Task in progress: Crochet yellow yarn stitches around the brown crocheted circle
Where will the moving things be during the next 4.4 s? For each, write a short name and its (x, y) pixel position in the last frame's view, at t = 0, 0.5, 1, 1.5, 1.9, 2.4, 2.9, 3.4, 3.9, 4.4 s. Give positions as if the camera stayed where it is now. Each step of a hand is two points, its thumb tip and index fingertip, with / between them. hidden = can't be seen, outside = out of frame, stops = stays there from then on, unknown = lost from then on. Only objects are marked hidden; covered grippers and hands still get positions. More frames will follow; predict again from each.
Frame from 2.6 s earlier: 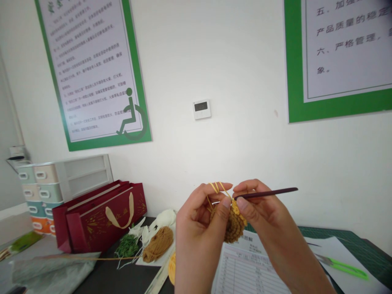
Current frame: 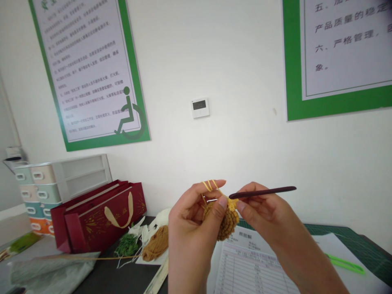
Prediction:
dark-handled crochet hook: (254, 194) (252, 192) (256, 196) (252, 193) (250, 193) (252, 194) (254, 196) (255, 197) (255, 199) (259, 203)
brown crocheted circle with yellow yarn edging: (225, 220) (224, 223) (226, 224) (226, 223) (225, 223) (227, 223) (228, 225) stops
right hand: (232, 200)/(236, 203) (232, 205)/(234, 212) (236, 209)/(226, 205) (235, 201)/(218, 203) (233, 201)/(221, 200) (231, 200)/(228, 204) (230, 201)/(232, 207) (231, 201)/(230, 206) (227, 206)/(233, 209) (226, 208)/(235, 211)

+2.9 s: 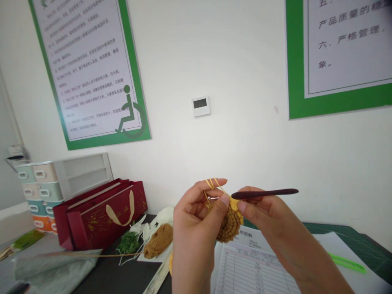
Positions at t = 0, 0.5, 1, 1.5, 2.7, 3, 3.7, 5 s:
dark-handled crochet hook: (256, 194) (257, 196) (257, 197) (260, 201) (289, 199) (301, 192) (316, 215) (273, 247)
brown crocheted circle with yellow yarn edging: (230, 223) (230, 223) (231, 223) (231, 225) (236, 213) (234, 211) (232, 212) (235, 213)
left hand: (232, 192)/(224, 182) (235, 195)/(227, 183) (235, 195)/(227, 183) (236, 195)/(230, 184) (247, 212)/(230, 181) (246, 208)/(227, 180) (247, 208)/(227, 179) (256, 206)/(229, 173)
right hand: (232, 199)/(233, 205) (232, 200)/(232, 204) (229, 204)/(234, 207) (228, 206)/(237, 209) (253, 197)/(253, 196) (267, 196)/(267, 196) (265, 209)/(267, 211) (254, 211)/(252, 220)

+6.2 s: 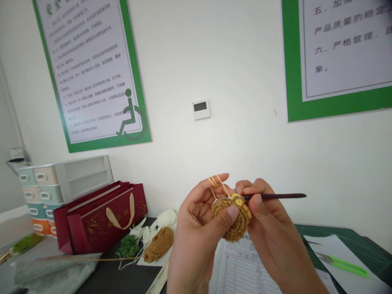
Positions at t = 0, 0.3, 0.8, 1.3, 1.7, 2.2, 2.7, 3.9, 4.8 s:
dark-handled crochet hook: (263, 197) (272, 205) (277, 207) (265, 201) (276, 195) (269, 198) (291, 206) (299, 259) (309, 245)
brown crocheted circle with yellow yarn edging: (233, 218) (228, 217) (223, 217) (220, 217) (225, 222) (223, 214) (238, 216) (238, 218) (238, 214)
left hand: (241, 206)/(226, 177) (244, 202)/(224, 176) (245, 205)/(223, 170) (246, 218)/(229, 171) (254, 230)/(241, 177) (256, 211)/(238, 182) (252, 208)/(232, 181) (251, 206)/(234, 184) (250, 203)/(222, 173)
right hand: (256, 191)/(247, 197) (255, 202)/(253, 202) (260, 204)/(258, 208) (260, 199)/(256, 207) (272, 193)/(266, 203) (253, 195)/(251, 203) (266, 203)/(266, 201) (268, 222)/(265, 229) (267, 222)/(270, 219)

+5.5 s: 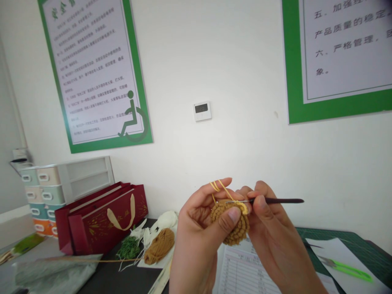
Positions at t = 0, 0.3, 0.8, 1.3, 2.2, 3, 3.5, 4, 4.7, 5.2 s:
dark-handled crochet hook: (263, 201) (277, 212) (277, 196) (270, 198) (309, 227) (274, 226) (293, 202) (282, 236) (291, 217) (310, 244)
brown crocheted circle with yellow yarn edging: (232, 222) (226, 221) (230, 230) (228, 221) (258, 233) (243, 220) (250, 252) (251, 232) (245, 237) (250, 257)
left hand: (244, 206)/(229, 181) (245, 206)/(232, 180) (256, 227)/(237, 176) (259, 220)/(242, 184) (260, 220)/(245, 186) (252, 213)/(239, 187) (250, 241)/(250, 209) (259, 221)/(247, 193) (251, 230)/(237, 205) (251, 243)/(253, 191)
right hand: (258, 198)/(254, 206) (256, 210)/(257, 212) (273, 197)/(267, 206) (259, 195)/(256, 207) (278, 218)/(281, 214) (259, 215)/(255, 221) (295, 194)/(287, 210) (265, 222)/(263, 228) (256, 208)/(262, 216) (267, 225)/(272, 223)

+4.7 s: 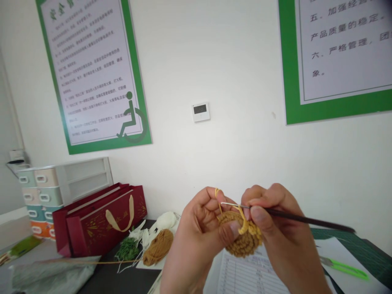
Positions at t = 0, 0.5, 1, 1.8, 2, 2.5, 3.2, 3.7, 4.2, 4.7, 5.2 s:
dark-handled crochet hook: (285, 215) (302, 241) (270, 199) (273, 198) (292, 213) (320, 207) (292, 248) (283, 196) (263, 195) (263, 197) (308, 239)
brown crocheted circle with yellow yarn edging: (241, 235) (246, 254) (235, 238) (236, 258) (247, 240) (242, 264) (250, 239) (237, 266) (240, 232) (239, 239) (252, 262)
left hand: (247, 229)/(234, 204) (246, 240)/(249, 191) (238, 227)/(233, 181) (238, 244)/(249, 193) (255, 230)/(238, 180) (242, 250)/(257, 197) (259, 229)/(245, 185) (239, 255)/(259, 215) (247, 224)/(227, 172) (244, 205)/(221, 172) (259, 221)/(243, 182)
right hand: (252, 207)/(258, 214) (262, 224)/(267, 221) (265, 191)/(260, 210) (275, 188)/(272, 212) (257, 204)/(264, 209) (301, 206)/(293, 209) (259, 215)/(259, 214) (286, 187)/(279, 202) (257, 189)/(255, 209) (255, 189)/(254, 212) (259, 221)/(262, 216)

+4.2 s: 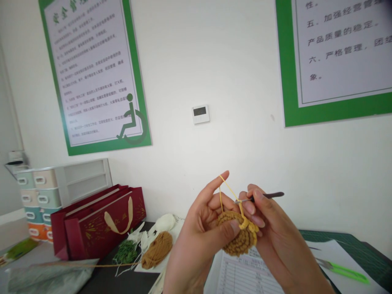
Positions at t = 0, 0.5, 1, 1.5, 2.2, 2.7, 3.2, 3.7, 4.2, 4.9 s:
dark-handled crochet hook: (260, 198) (261, 199) (304, 241) (268, 198) (282, 204) (279, 203) (277, 204) (277, 206) (274, 193) (306, 207)
brown crocheted circle with yellow yarn edging: (238, 234) (237, 241) (249, 264) (246, 259) (244, 250) (240, 246) (238, 245) (234, 248) (238, 249) (240, 249)
left hand: (245, 226)/(226, 174) (242, 207)/(220, 174) (257, 223)/(241, 185) (243, 216)/(231, 182) (248, 208)/(230, 182) (242, 206)/(228, 183) (244, 205)/(228, 182) (244, 208)/(227, 181) (246, 213)/(230, 185) (247, 213)/(233, 187)
right hand: (255, 191)/(253, 211) (253, 191)/(252, 215) (256, 223)/(259, 218) (257, 193)/(252, 205) (252, 198)/(253, 200) (250, 199)/(249, 201) (251, 199)/(250, 203) (244, 205)/(244, 204) (262, 193)/(259, 197) (274, 206)/(273, 210)

